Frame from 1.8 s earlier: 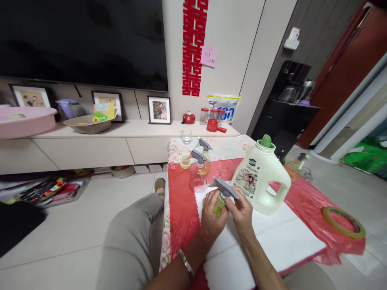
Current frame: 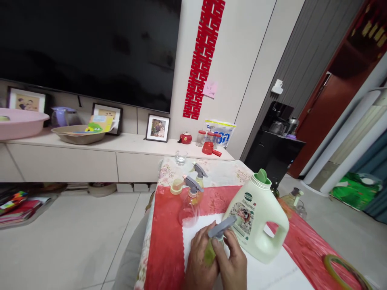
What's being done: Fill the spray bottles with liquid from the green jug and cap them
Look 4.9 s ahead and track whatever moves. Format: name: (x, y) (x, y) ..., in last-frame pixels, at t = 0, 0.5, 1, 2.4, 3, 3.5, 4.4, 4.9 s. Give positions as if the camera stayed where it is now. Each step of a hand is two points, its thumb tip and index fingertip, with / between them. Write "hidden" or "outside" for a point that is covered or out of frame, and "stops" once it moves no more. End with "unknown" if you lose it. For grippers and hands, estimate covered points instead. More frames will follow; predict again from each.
yellow-green spray bottle: (210, 253) (211, 245) (214, 247) (213, 246) (212, 249) (225, 265) (228, 268) (233, 284)
gray spray head with green trigger: (221, 228) (222, 223) (224, 225) (224, 229) (224, 231) (243, 241) (239, 229) (251, 251)
left hand: (212, 244)/(213, 226) (213, 245)/(214, 229) (221, 251)/(215, 228) (219, 247)/(212, 223) (220, 251)/(211, 224) (234, 285)/(221, 230) outside/(225, 232) outside/(230, 237)
right hand: (214, 239)/(215, 230) (215, 238)/(219, 229) (229, 242)/(238, 215) (213, 235)/(234, 208) (214, 234)/(222, 215) (232, 243)/(237, 224) (265, 250)/(257, 216) (240, 277)/(235, 252)

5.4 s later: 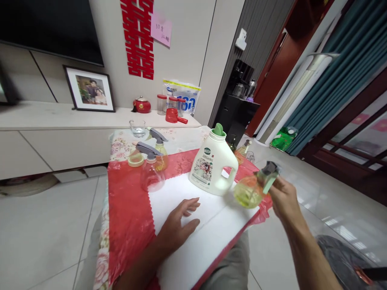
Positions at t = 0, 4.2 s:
yellow-green spray bottle: (249, 193) (244, 173)
gray spray head with green trigger: (269, 172) (254, 157)
gray spray head with pink trigger: (149, 151) (184, 183)
right hand: (257, 179)/(255, 176) (176, 193)/(181, 184)

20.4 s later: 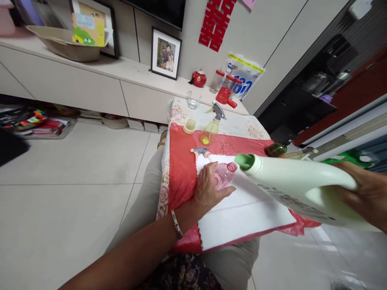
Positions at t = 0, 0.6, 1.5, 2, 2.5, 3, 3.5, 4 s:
gray spray head with pink trigger: (201, 151) (201, 151) (200, 148) (186, 113) (232, 101) (258, 136) (249, 164) (235, 160)
pale green detergent jug: (299, 190) (280, 147) (266, 154) stops
left hand: (229, 186)/(218, 164) (203, 161)/(202, 154) (196, 150)/(197, 148) (182, 120)/(180, 105) (221, 103)/(236, 81) (259, 148)/(274, 139) (240, 171)/(259, 168) (207, 171)/(205, 167)
right hand: (331, 187)/(332, 175) (284, 157)/(284, 161) (264, 212)/(271, 202) (264, 225)/(266, 215) (268, 232)/(269, 220) (263, 218)/(267, 206) (241, 172)/(239, 162) (233, 167)/(229, 161)

